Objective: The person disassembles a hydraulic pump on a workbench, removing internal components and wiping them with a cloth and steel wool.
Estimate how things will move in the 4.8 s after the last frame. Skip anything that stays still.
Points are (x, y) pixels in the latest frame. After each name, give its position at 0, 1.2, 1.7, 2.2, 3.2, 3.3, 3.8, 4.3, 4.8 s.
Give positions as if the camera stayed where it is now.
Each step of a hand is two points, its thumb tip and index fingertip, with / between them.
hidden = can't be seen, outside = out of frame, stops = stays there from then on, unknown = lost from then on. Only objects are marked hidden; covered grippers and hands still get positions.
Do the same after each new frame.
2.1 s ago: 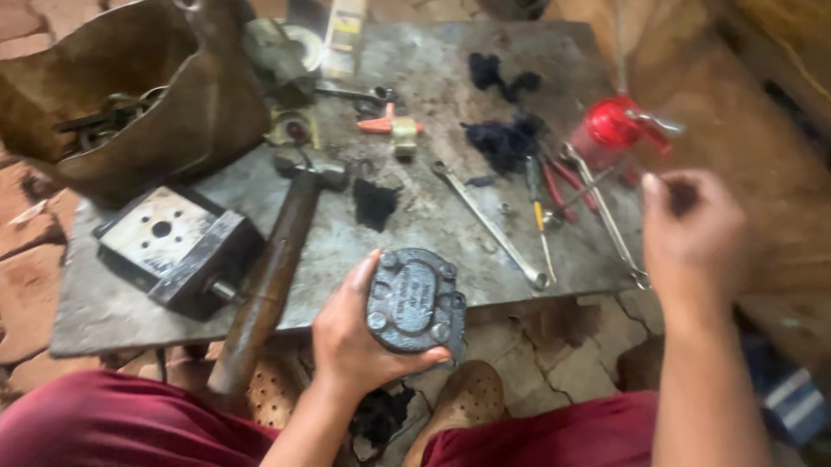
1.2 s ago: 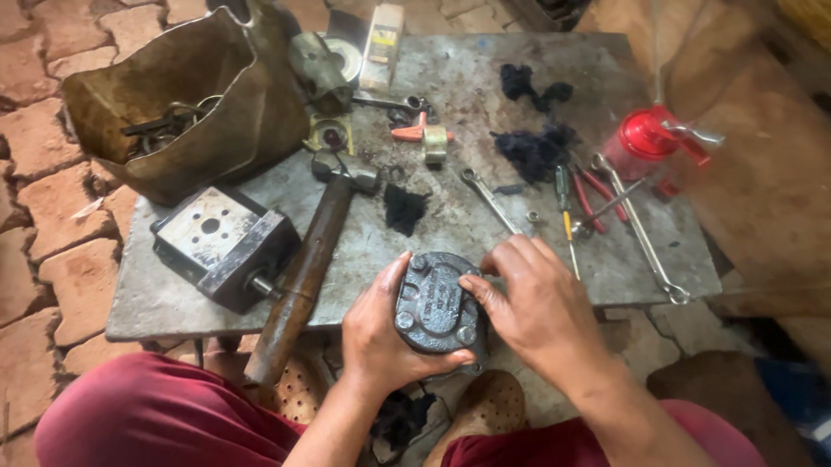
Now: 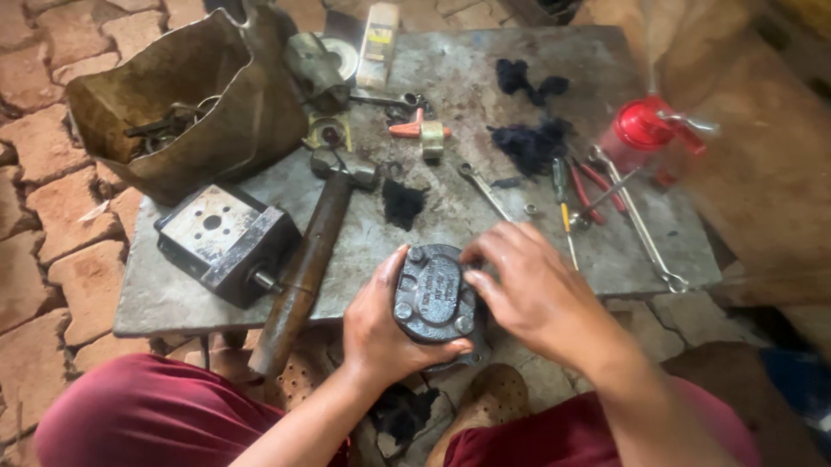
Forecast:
long steel bolt: (469, 266) (463, 266) (464, 266) (465, 265) (465, 265) (461, 264) (464, 263) (519, 213) (550, 223)
right hand: (468, 279)/(473, 257) (468, 280)/(478, 259) (462, 283)/(462, 263) (473, 285)/(474, 254) (468, 282)/(479, 254) (466, 285)/(462, 253) (468, 285)/(476, 253) (538, 202)/(541, 175) (557, 235)/(571, 221)

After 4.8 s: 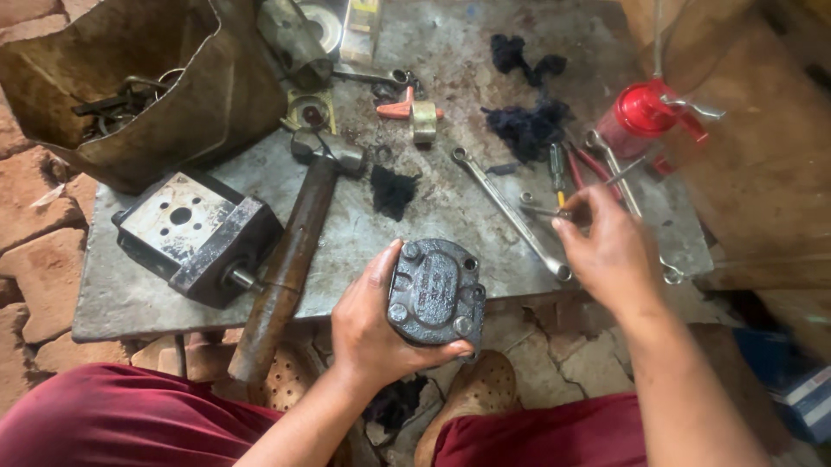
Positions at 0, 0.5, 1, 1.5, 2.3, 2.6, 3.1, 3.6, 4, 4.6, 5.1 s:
right hand: (556, 224)/(570, 208) (457, 346)/(478, 317) (465, 353)/(460, 328) (458, 356)/(456, 324) (460, 355)/(456, 324) (458, 353)/(463, 327) (459, 363)/(448, 332) (455, 350)/(460, 325) (460, 361)/(455, 332) (463, 363)/(450, 335) (455, 355)/(458, 321)

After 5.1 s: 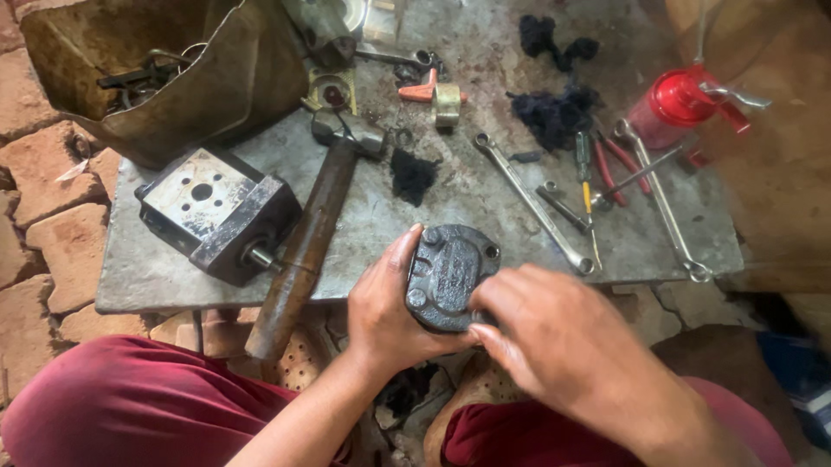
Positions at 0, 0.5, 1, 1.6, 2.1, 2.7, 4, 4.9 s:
hydraulic pump body: (452, 285) (453, 286) (455, 286) (458, 288) (462, 286) (452, 284) (447, 295) (436, 307)
dark metal pump end cover: (452, 276) (453, 278) (454, 277) (454, 279) (456, 278) (444, 280) (442, 288) (434, 300)
long steel bolt: (478, 317) (484, 314) (484, 313) (576, 351) hidden hidden (565, 233) (563, 233)
long steel bolt: (431, 235) (431, 236) (433, 236) (434, 239) (435, 239) (417, 240) (417, 248) (424, 246)
left hand: (487, 331)/(412, 225) (486, 330)/(413, 226) (486, 330)/(413, 226) (489, 339)/(412, 229) (491, 335)/(417, 230) (482, 339)/(405, 231) (477, 341)/(396, 240) (484, 344)/(409, 239)
right hand: (475, 343)/(478, 308) (478, 333)/(493, 302) (482, 338)/(495, 302) (594, 255)/(596, 232) (582, 309)/(575, 305) (508, 286)/(516, 284) (553, 239)/(567, 228) (418, 258)/(440, 240)

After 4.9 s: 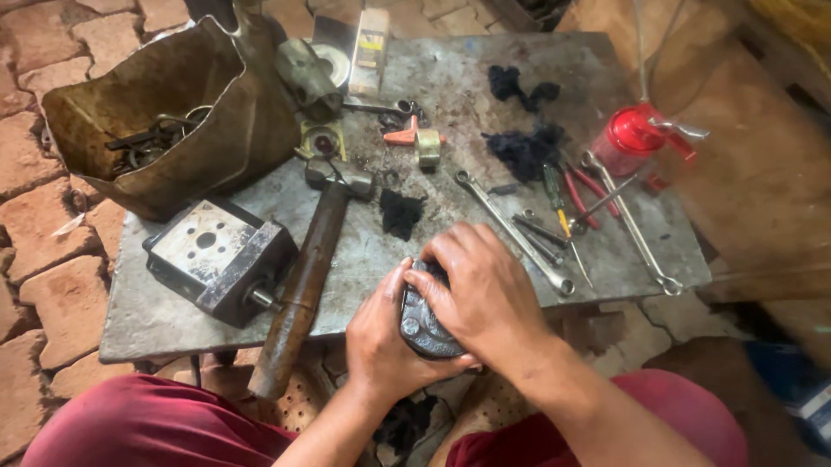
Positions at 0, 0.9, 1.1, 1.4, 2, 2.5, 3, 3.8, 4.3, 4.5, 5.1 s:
right hand: (412, 279)/(430, 261) (424, 292)/(416, 264) (416, 279)/(422, 256) (417, 284)/(422, 259) (415, 284)/(424, 256) (425, 292)/(414, 266) (420, 287)/(422, 254) (420, 283)/(432, 254) (420, 284)/(434, 253) (421, 287)/(418, 257) (421, 287)/(427, 253)

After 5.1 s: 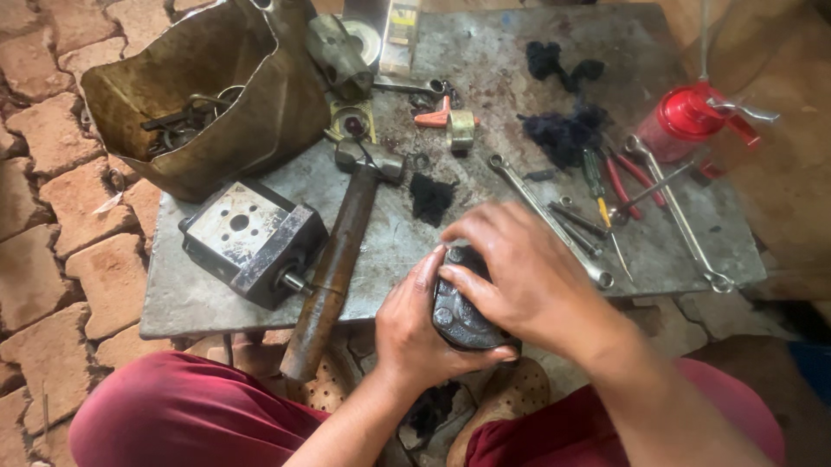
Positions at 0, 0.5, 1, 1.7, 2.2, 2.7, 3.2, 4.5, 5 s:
dark metal pump end cover: (467, 304) (467, 305) (468, 299) (475, 292) (466, 297) (457, 315) (452, 304) (454, 317) (456, 310)
long steel bolt: (454, 256) (454, 254) (455, 252) (579, 208) (577, 225) stops
left hand: (513, 353)/(435, 247) (514, 352)/(439, 249) (515, 352)/(435, 246) (515, 347)/(434, 245) (494, 338)/(437, 250) (471, 319)/(436, 247) (467, 314)/(434, 248) stops
right hand: (452, 274)/(459, 239) (456, 270)/(460, 241) (460, 268)/(453, 241) (605, 222)/(615, 210) (446, 335)/(464, 298) (448, 347)/(435, 305) (436, 339)/(452, 306) (440, 340)/(448, 307) (439, 341)/(453, 292)

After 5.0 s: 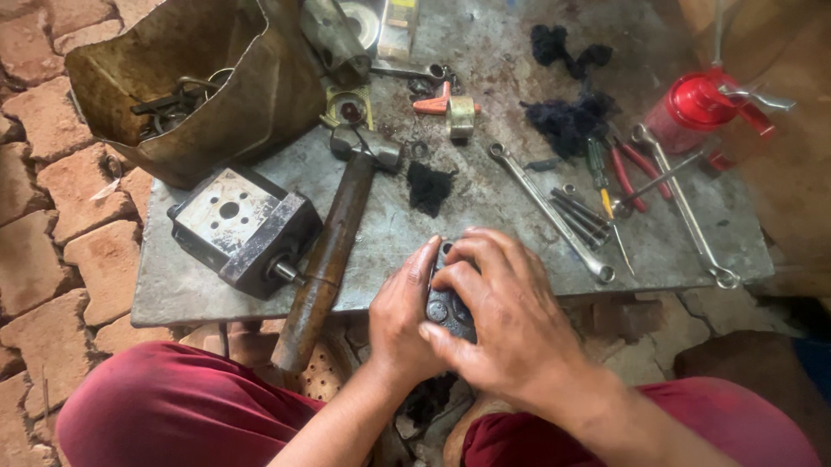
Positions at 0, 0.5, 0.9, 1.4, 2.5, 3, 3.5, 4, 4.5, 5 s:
hydraulic pump body: (449, 304) (447, 304) (445, 301) (449, 304) (470, 295) (477, 296) (472, 296) (456, 297) (467, 293) (471, 295)
dark metal pump end cover: (451, 301) (448, 304) (447, 296) (451, 301) (467, 287) (473, 286) (470, 287) (460, 288) (571, 223) (566, 215)
long steel bolt: (436, 311) (436, 310) (436, 314) (437, 308) (485, 267) (597, 188) (602, 204) (602, 204) hidden hidden
left hand: (466, 303)/(432, 235) (470, 307)/(431, 237) (474, 313)/(433, 242) (469, 312)/(431, 241) (505, 344)/(427, 238) (511, 342)/(432, 239) (504, 343)/(426, 239) (480, 327)/(400, 235) (502, 353)/(403, 229) (505, 352)/(410, 230)
right hand: (432, 333)/(448, 282) (433, 332)/(439, 299) (438, 340)/(420, 312) (430, 331)/(445, 284) (495, 280)/(497, 251) (607, 191)/(626, 178) (484, 301)/(502, 216) (445, 348)/(457, 260) (631, 186)/(579, 177) (626, 188)/(567, 187)

